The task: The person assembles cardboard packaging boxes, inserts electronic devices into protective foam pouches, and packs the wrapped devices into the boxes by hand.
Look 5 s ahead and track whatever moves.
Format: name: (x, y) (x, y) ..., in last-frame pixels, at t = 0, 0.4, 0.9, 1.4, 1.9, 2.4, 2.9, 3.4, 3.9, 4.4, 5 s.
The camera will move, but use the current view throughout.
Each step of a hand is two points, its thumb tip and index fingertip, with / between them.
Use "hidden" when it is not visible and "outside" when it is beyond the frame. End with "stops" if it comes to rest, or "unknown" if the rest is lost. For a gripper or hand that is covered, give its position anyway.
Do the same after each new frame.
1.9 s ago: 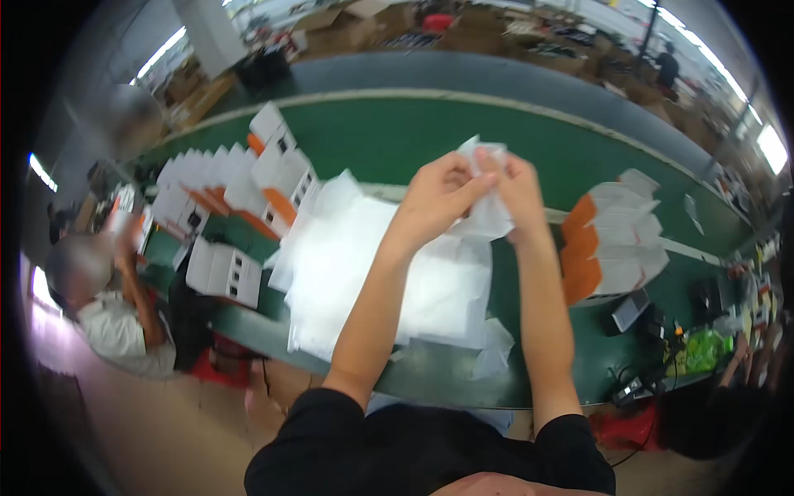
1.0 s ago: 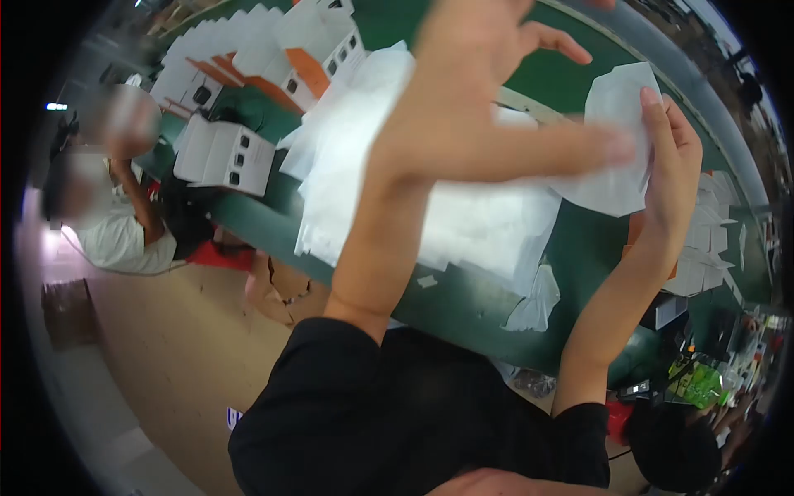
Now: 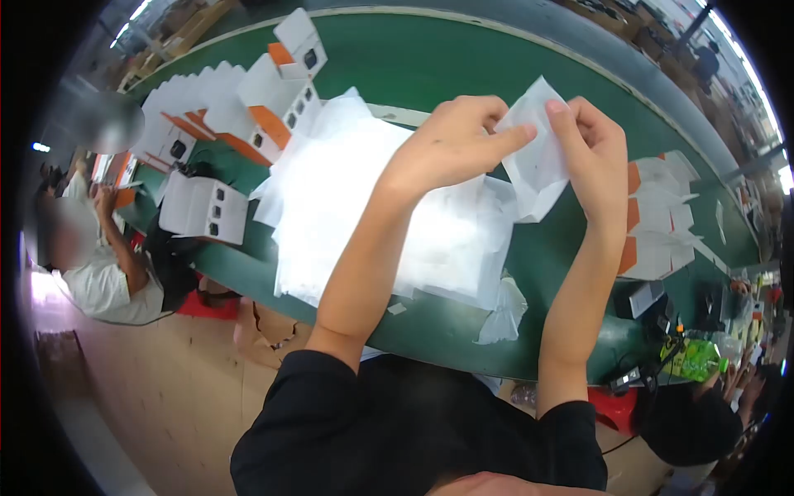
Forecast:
translucent white foam pouch: (536, 151) (522, 138) (601, 132) (596, 130) (610, 140) (699, 208) (690, 209) (686, 209) (685, 224) (630, 180) (555, 165)
white and orange cardboard box: (298, 47) (298, 47) (321, 48) (363, 38) (427, 62) (588, 188) (585, 162) (582, 165) (585, 169) (597, 173) (613, 179)
left hand: (530, 138)/(504, 137) (507, 117)/(495, 99) (319, 25)/(297, 15) (353, 15)/(351, 3) (425, 24)/outside (635, 163)/(628, 132) (592, 146)/(579, 123) (577, 158)/(561, 152) (595, 177)/(583, 154) (608, 159)/(593, 134) (520, 123)/(515, 80)
right hand: (553, 104)/(556, 129) (564, 102)/(560, 112) (636, 102)/(624, 110) (633, 99)/(620, 105) (654, 114)/(644, 119) (748, 201)/(737, 191) (737, 197)/(723, 189) (736, 190)/(721, 181) (745, 202)/(732, 192) (663, 154)/(656, 157) (608, 145)/(602, 144)

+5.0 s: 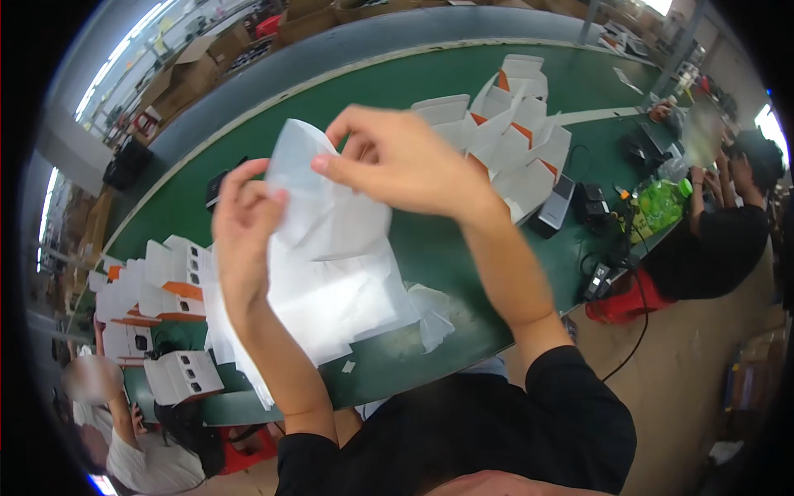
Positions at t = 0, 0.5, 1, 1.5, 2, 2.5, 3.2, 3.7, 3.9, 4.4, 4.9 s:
translucent white foam pouch: (323, 198) (260, 207) (243, 217) (161, 304) (162, 306) (227, 254) (217, 230) (274, 240) (264, 241) (248, 278) (257, 266)
white and orange cardboard box: (524, 77) (525, 77) (566, 109) (565, 118) (563, 129) stops
black device with orange buttons: (218, 188) (218, 188) (218, 188) (218, 188) (246, 181) (241, 184) (281, 190) (282, 216) (280, 218) (266, 261) (278, 249)
left hand: (282, 193)/(267, 163) (210, 200)/(193, 180) (208, 204)/(205, 197) (164, 275)/(155, 260) (192, 269)/(193, 265) (237, 212)/(235, 216) (268, 197)/(260, 188) (251, 202)/(245, 195) (243, 204)/(238, 194) (241, 241)/(233, 229) (192, 384)/(175, 414)
right hand: (330, 155)/(339, 153) (540, 85)/(534, 83) (578, 110)/(576, 112) (334, 103)/(345, 102) (245, 182)/(262, 151) (269, 143)/(274, 155) (274, 196)/(286, 174) (293, 176)/(286, 167) (298, 175)/(285, 170) (325, 251)/(274, 217) (319, 260)/(284, 221)

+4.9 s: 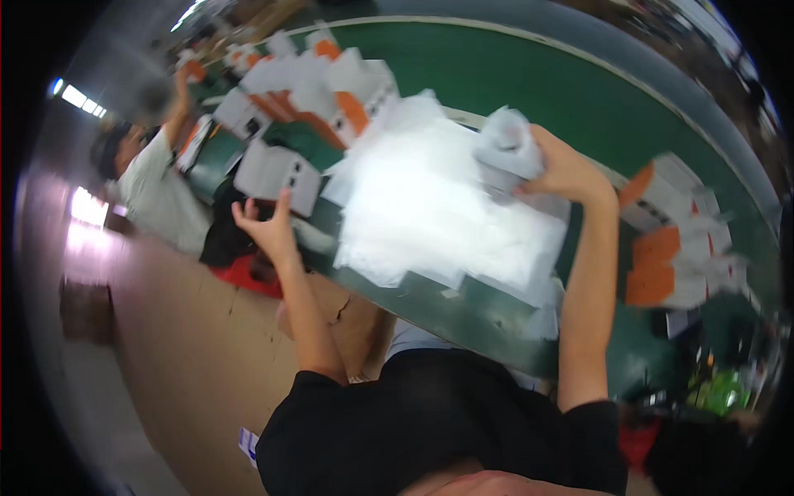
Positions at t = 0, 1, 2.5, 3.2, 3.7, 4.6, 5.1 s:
translucent white foam pouch: (507, 151) (622, 183) (568, 194) (558, 68) (605, 72) stops
black device with orange buttons: (507, 154) (628, 207) hidden hidden hidden hidden hidden
white and orange cardboard box: (278, 177) (574, 223) (576, 190) (559, 79) (595, 78) stops
translucent white foam pouch: hidden hidden hidden hidden (467, 203) (564, 118) (553, 133)
left hand: (284, 191)/(237, 203) (560, 219)/(558, 169) (562, 218)/(558, 165) (546, 84)/(533, 56) (452, 199)/(447, 195) (545, 107)/(539, 113) (544, 119)/(531, 124)
right hand: (519, 192)/(514, 136) (602, 218)/(640, 173) (554, 220)/(576, 219) (600, 133)/(597, 127) (601, 132)/(596, 129) (595, 100)/(598, 131) (580, 111)/(591, 144)

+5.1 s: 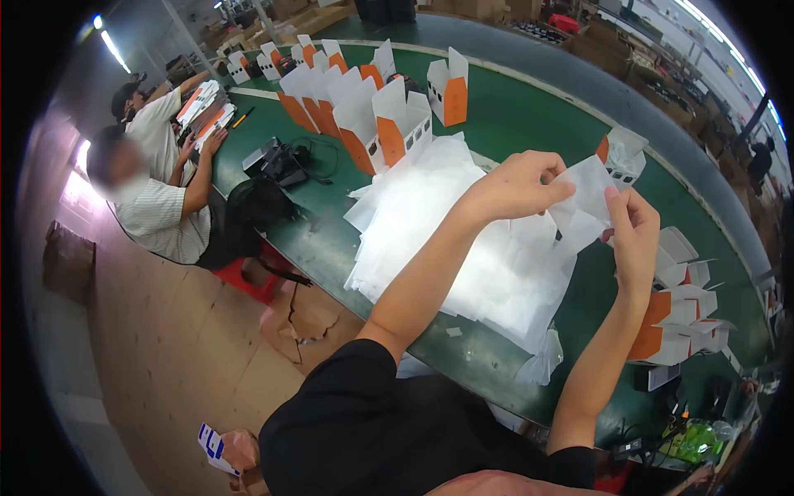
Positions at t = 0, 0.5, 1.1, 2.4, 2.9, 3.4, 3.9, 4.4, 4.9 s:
translucent white foam pouch: (581, 203) (524, 182) (461, 201) (480, 235) (476, 221) (483, 246) (476, 224) (476, 267) (492, 195)
black device with orange buttons: (402, 84) (402, 84) (402, 84) (529, 245) (508, 255) (528, 237) (508, 265) (522, 243) (525, 246)
left hand: (576, 190)/(562, 191) (518, 144)/(505, 144) (464, 215)/(454, 211) (479, 216)/(470, 213) (477, 214)/(469, 210) (484, 245)/(480, 230) (469, 221)/(468, 211) (473, 254)/(469, 241) (473, 247)/(467, 230)
right hand: (608, 188)/(611, 217) (622, 202)/(604, 220) (528, 133)/(537, 131) (533, 255)/(544, 216) (506, 271)/(508, 235) (530, 240)/(525, 214) (510, 279)/(503, 239) (516, 240)/(523, 222) (506, 251)/(529, 218)

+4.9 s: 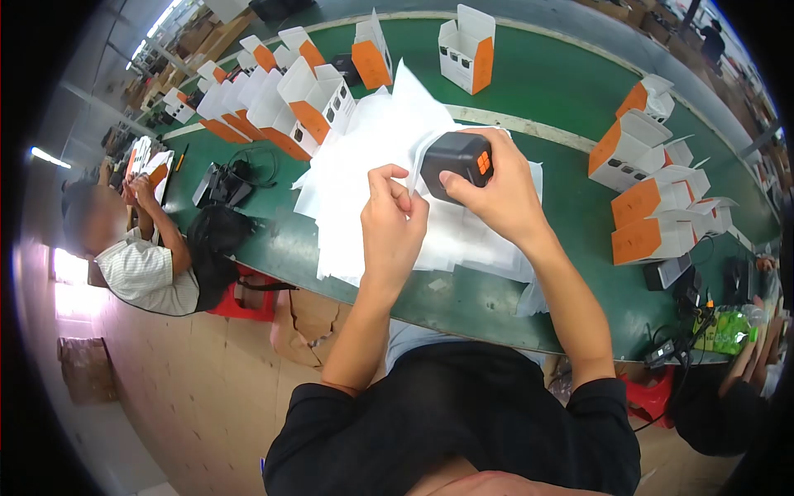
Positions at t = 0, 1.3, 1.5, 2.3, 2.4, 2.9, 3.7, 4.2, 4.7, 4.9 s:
translucent white foam pouch: (416, 130) (430, 119) (449, 142) (440, 133) (442, 139) (469, 175) (545, 132) (687, 78) (552, 95) (539, 99)
black device with orange buttons: (457, 166) (479, 156) (489, 151) (492, 143) (495, 148) (471, 141) (555, 140) (679, 77) (560, 120) (548, 120)
white and orange cardboard box: (466, 51) (466, 51) (466, 51) (466, 51) (466, 51) (466, 51) (466, 51) (574, 82) (537, 148) (539, 149)
left hand: (415, 190)/(402, 174) (430, 127)/(422, 124) (443, 164)/(439, 153) (464, 180)/(458, 171) (460, 178)/(460, 164) (436, 144)/(443, 140) (515, 82)/(509, 68) (555, 114)/(549, 72) (522, 156)/(516, 107) (525, 158)/(520, 111)
right hand: (445, 181)/(462, 140) (483, 148)/(485, 132) (481, 145)/(491, 131) (474, 135)/(492, 120) (475, 137)/(488, 125) (501, 130)/(497, 120) (555, 165)/(560, 130) (687, 80)/(691, 66) (567, 126)/(572, 83) (557, 128)/(554, 88)

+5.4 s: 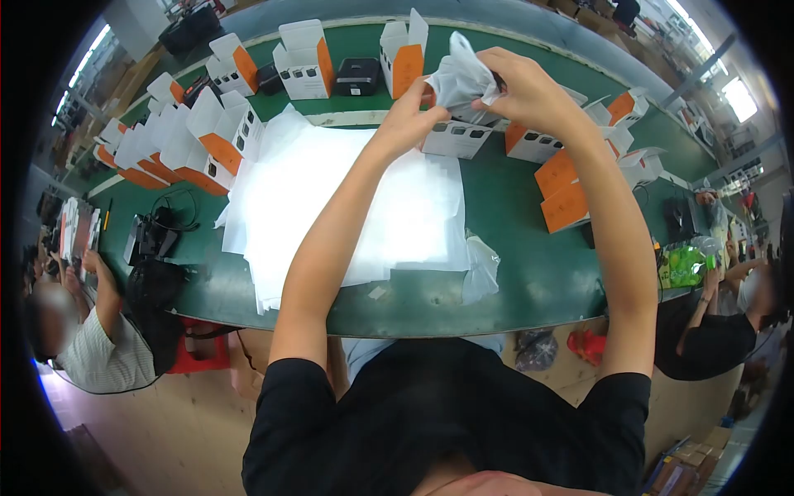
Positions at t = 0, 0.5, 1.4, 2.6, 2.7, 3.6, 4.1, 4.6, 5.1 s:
translucent white foam pouch: (462, 79) (456, 92) (510, 59) (577, 76) stops
white and orange cardboard box: (457, 133) (467, 131) (500, 50) (569, 70) stops
black device with orange buttons: (357, 77) (357, 77) (357, 77) (405, 123) (396, 120) (416, 156) (379, 182) (399, 176) (392, 179)
translucent white foam pouch: hidden hidden hidden hidden hidden (332, 191) (329, 208) (337, 186) (331, 186)
left hand: (449, 113)/(441, 84) (435, 99)/(435, 90) (499, 82)/(490, 62) (416, 169)/(397, 122) (406, 165)/(382, 114) (315, 197)/(316, 194) (321, 196)/(314, 175) (319, 170)/(308, 169) (334, 174)/(329, 171)
right hand: (483, 100)/(472, 65) (479, 108)/(464, 79) (480, 88)/(479, 76) (414, 125)/(437, 107) (395, 129)/(417, 102) (432, 146)/(409, 138) (397, 181)/(374, 159) (421, 174)/(394, 147) (409, 175)/(387, 151)

